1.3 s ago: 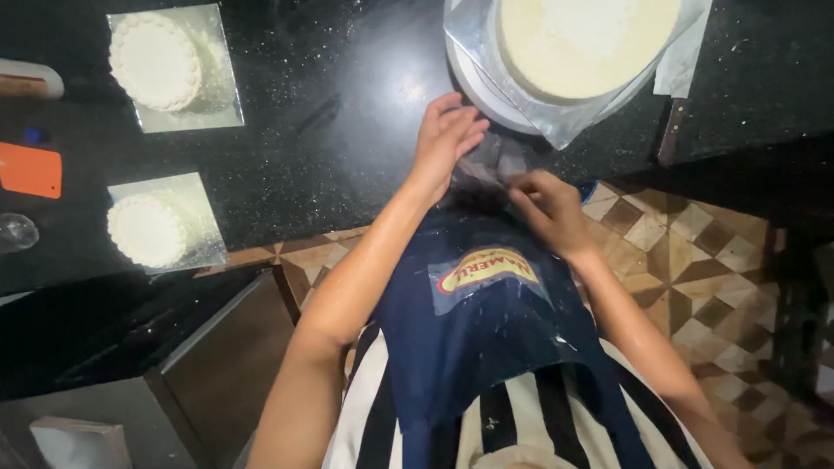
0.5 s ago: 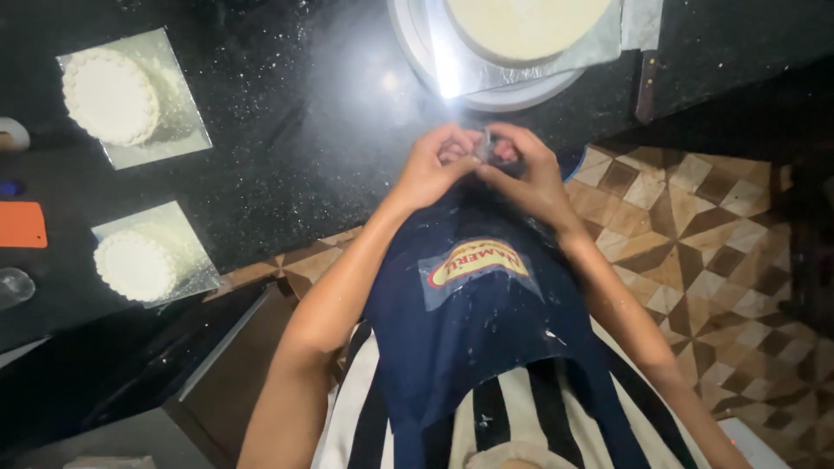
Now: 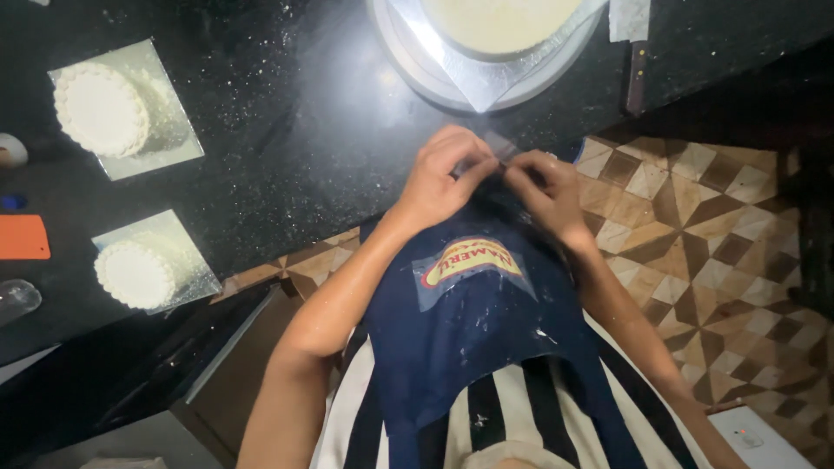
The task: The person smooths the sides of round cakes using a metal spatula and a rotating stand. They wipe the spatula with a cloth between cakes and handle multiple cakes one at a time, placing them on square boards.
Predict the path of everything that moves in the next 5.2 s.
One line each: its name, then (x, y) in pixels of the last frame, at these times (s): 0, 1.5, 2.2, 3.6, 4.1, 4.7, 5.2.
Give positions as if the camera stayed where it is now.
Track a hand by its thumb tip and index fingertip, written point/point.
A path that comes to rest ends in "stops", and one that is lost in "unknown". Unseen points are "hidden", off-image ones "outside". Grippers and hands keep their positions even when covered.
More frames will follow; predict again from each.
round frosted cake on square silver board: (499, 20) (485, 36) (487, 43) (498, 13) outside outside outside
round frosted cake on square silver board: hidden (51, 11) (51, 11) (51, 11) (51, 11) (51, 11) outside
white rotating cake stand: (482, 76) (461, 92) (467, 93) (527, 54) stops
grey striped cloth: (498, 154) (563, 56) (544, 66) (462, 173) stops
left hand: (490, 164)/(482, 164) (416, 88)/(415, 87) (419, 84)/(420, 79) (434, 118)/(433, 87) (298, 91)/(290, 61) (287, 77)/(267, 53) outside
right hand: (518, 170)/(518, 168) (570, 91)/(563, 53) (553, 111)/(543, 77) (585, 107)/(584, 76) (434, 10)/outside outside outside

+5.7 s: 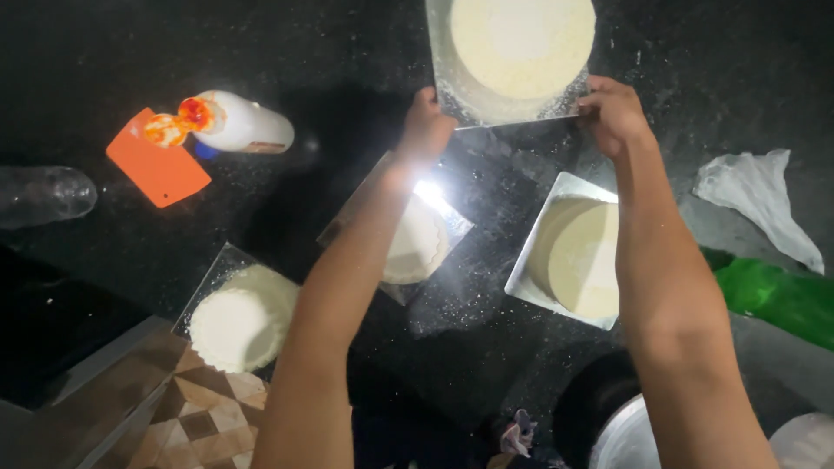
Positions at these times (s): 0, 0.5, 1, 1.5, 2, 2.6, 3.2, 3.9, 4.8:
round frosted cake on square silver board: (519, 36) (833, 265) outside (656, 459) (647, 439) (629, 425) (624, 433) (630, 441) outside
white rotating cake stand: (625, 440) (625, 440) (625, 440) (625, 440) (607, 441) (595, 449) (585, 463) outside outside
grey striped cloth: (513, 436) (513, 436) (513, 436) (513, 436) (513, 436) outside outside stops
left hand: (450, 121)/(437, 87) (551, 259)/(565, 197) outside/(568, 437) (567, 450)/(561, 421) (551, 464)/(554, 427) outside (539, 457)/(547, 439) (553, 453)/(559, 428) outside/(579, 467)
right hand: (586, 99)/(583, 78) (732, 312)/(754, 281) outside outside outside outside outside outside outside

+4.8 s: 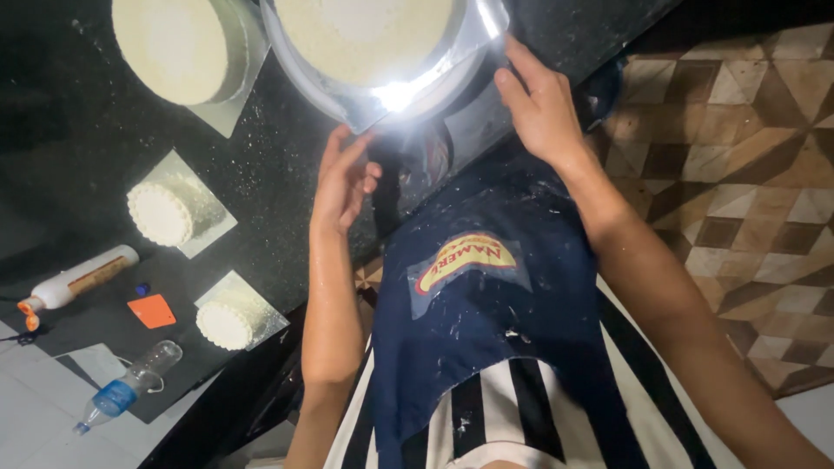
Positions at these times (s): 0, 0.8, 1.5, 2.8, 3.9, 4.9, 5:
round frosted cake on square silver board: (367, 29) (364, 39) (365, 38) (363, 43) stops
metal spatula with wooden handle: (494, 23) (487, 34) (494, 40) (489, 40) (489, 43) (496, 46) (498, 46)
left hand: (360, 141)/(354, 125) (367, 129)/(370, 132) (363, 130)/(366, 124) (374, 128)/(376, 126) (368, 129)/(366, 120) (358, 131)/(359, 118) (360, 130)/(362, 115)

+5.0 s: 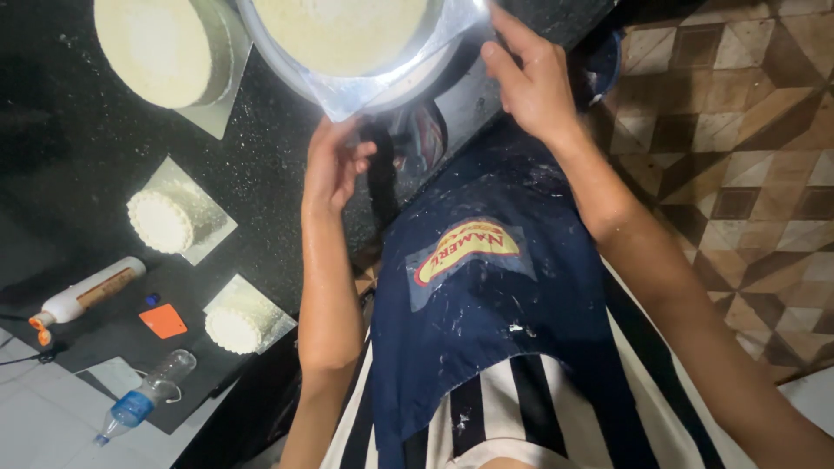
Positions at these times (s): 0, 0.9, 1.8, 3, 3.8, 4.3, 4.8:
round frosted cake on square silver board: (345, 29) (343, 24) (343, 29) (383, 41) (375, 44) (386, 46) (381, 42)
white rotating cake stand: (361, 83) (351, 87) (353, 93) (387, 77) (393, 74) stops
metal spatula with wooden handle: (480, 16) (476, 16) (480, 22) (467, 20) (460, 27) stops
left hand: (349, 116)/(351, 100) (353, 121)/(352, 116) (358, 121)/(358, 108) (360, 110)/(363, 103) (362, 113)/(366, 94) (368, 109)/(364, 92) (368, 105)/(366, 92)
right hand: (485, 50)/(484, 1) (486, 52)/(484, 6) (481, 53)/(480, 4) (503, 44)/(487, 4) (495, 48)/(479, 11) stops

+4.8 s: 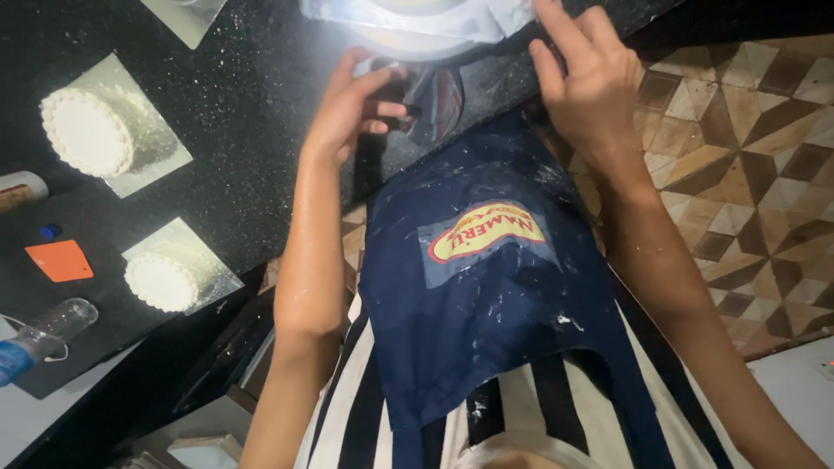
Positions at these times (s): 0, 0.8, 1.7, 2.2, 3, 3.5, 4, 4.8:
round frosted cake on square silver board: (414, 8) (422, 9) (418, 3) (427, 5) outside outside outside outside
white rotating cake stand: (420, 43) (418, 38) (425, 39) (429, 48) (426, 45) (428, 45) (426, 42) (435, 31)
metal spatula with wooden handle: (515, 16) (515, 11) (520, 8) (539, 5) outside (583, 4) (574, 1) outside
left hand: (383, 69)/(380, 56) (373, 58)/(372, 53) (387, 73)/(382, 61) (386, 75)/(373, 60) (387, 71)/(372, 56) (384, 66)/(378, 47) (389, 72)/(385, 55) (407, 140)/(404, 139)
right hand: (540, 46)/(542, 4) (541, 42)/outside (541, 39)/outside (542, 41)/outside (596, 8)/outside (553, 38)/outside (552, 34)/outside (550, 63)/(553, 50)

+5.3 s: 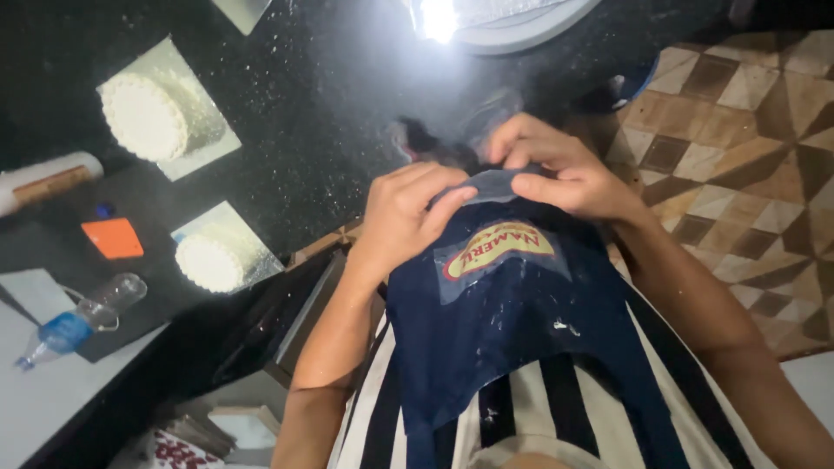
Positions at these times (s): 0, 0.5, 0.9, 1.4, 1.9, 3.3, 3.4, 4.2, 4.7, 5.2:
round frosted cake on square silver board: (482, 8) (482, 8) (482, 8) (482, 8) (482, 8) (482, 8) (482, 8) (462, 4) (463, 6) (448, 38)
white rotating cake stand: (502, 33) (502, 33) (502, 33) (502, 33) (502, 33) (502, 33) (502, 33) (465, 47) (463, 46) (460, 59)
grey striped cloth: (476, 163) (495, 183) (501, 183) (509, 177) (499, 156) (545, 162) (554, 155) (602, 47) (578, 51) (558, 62)
left hand: (470, 191)/(458, 182) (517, 248)/(507, 237) (490, 215)/(488, 199) (481, 213)/(482, 203) (459, 225)/(455, 214) (510, 135)/(505, 138) (515, 131)/(511, 117) (427, 73)/(418, 57) (423, 62)/(417, 52) (430, 63)/(423, 54)
right hand: (511, 189)/(512, 184) (524, 178)/(517, 167) (528, 177)/(523, 165) (532, 200)/(521, 146) (547, 182)/(557, 180) (571, 207)/(572, 185) (579, 180)/(581, 99) (594, 43)/(607, 23) (577, 55)/(599, 47) (539, 76)/(556, 84)

